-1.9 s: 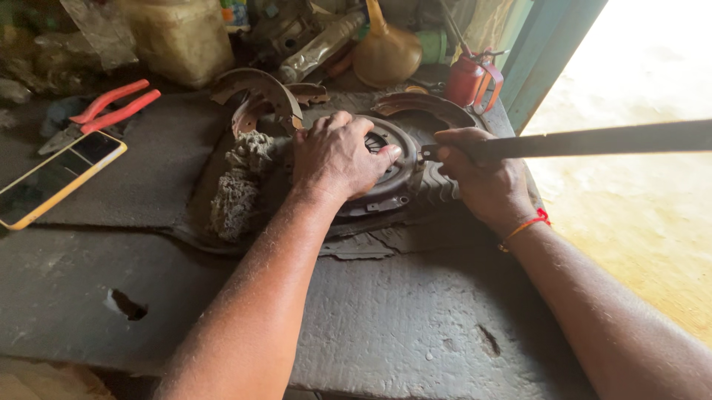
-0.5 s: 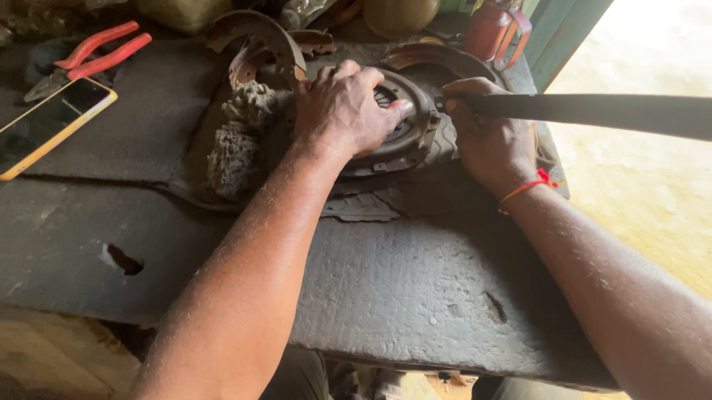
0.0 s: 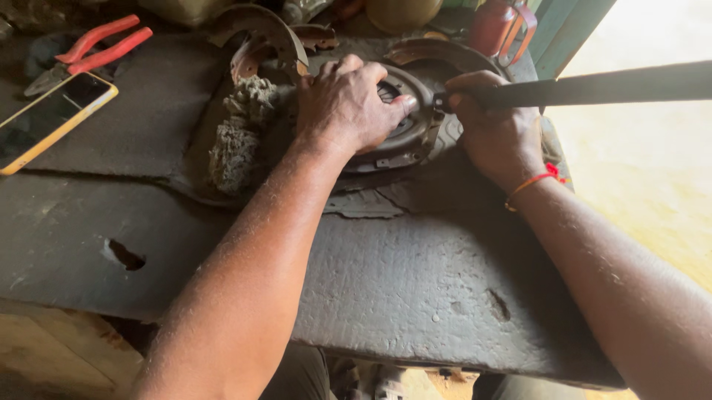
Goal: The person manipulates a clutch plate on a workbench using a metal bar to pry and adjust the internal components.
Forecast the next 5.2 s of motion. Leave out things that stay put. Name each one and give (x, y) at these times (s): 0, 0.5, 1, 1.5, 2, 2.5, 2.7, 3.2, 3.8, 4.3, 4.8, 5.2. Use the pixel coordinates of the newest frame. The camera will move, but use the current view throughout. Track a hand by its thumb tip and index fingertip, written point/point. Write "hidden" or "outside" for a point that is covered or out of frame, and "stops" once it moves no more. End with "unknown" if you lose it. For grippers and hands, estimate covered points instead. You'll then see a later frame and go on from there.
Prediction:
round metal clutch pressure plate: (376, 113) (376, 117) (377, 116) (376, 117) (367, 117) (368, 105) (364, 105) (364, 113) (370, 110) stops
long flat metal bar: (584, 90) (569, 98) (564, 105) (556, 111) (564, 103) (586, 89) (591, 85) (603, 84) (590, 82) (593, 67) (603, 48) (597, 51)
left hand: (411, 104)/(381, 76) (411, 105)/(381, 77) (410, 107)/(381, 78) (410, 107)/(381, 80) (449, 134)/(386, 94) (416, 147)/(396, 103) (413, 143)/(396, 100) (393, 151)/(405, 114) (389, 100)/(375, 89) stops
right hand: (453, 101)/(451, 90) (450, 101)/(448, 90) (456, 102)/(453, 93) (453, 105)/(450, 94) (452, 101)/(452, 91) (481, 86)/(475, 77) (476, 93)/(467, 88) (475, 92)/(467, 85) (458, 99)/(456, 89) (461, 89)/(460, 83) (459, 88)/(454, 83) (453, 82)/(450, 77)

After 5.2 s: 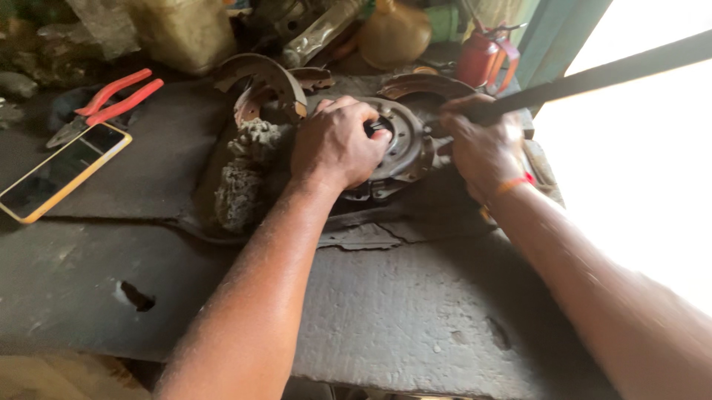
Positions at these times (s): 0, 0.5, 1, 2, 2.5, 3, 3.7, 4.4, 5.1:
long flat metal bar: (576, 83) (563, 92) (543, 93) (517, 85) (510, 80) (507, 80) (479, 113) (500, 84) (503, 77)
right hand: (446, 115)/(442, 111) (452, 135)/(446, 132) (441, 141)/(434, 140) (435, 121)/(436, 129) (431, 122)/(434, 127) (434, 118)/(437, 118) (430, 123)/(435, 123) stops

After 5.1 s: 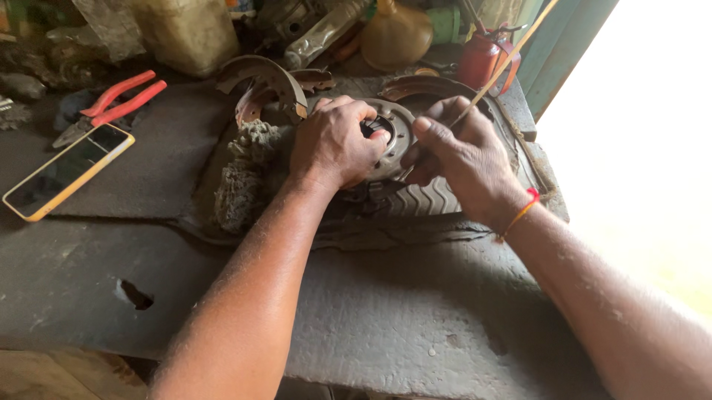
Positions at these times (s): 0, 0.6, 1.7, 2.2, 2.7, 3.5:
round metal clutch pressure plate: (365, 142) (371, 143) (483, 156) (480, 158) (487, 159) (513, 139)
long flat metal bar: (495, 76) (525, 61) (682, 164) outside outside outside
left hand: (380, 133)/(369, 120) (359, 134)/(327, 99) (454, 128)/(446, 112) (451, 129)/(450, 117) (467, 139)/(473, 127) (469, 135)/(479, 113)
right hand: (427, 120)/(428, 124) (449, 105)/(444, 114) (599, 132)/(599, 131) (558, 124)/(563, 124) (596, 124)/(588, 122) outside/(669, 79)

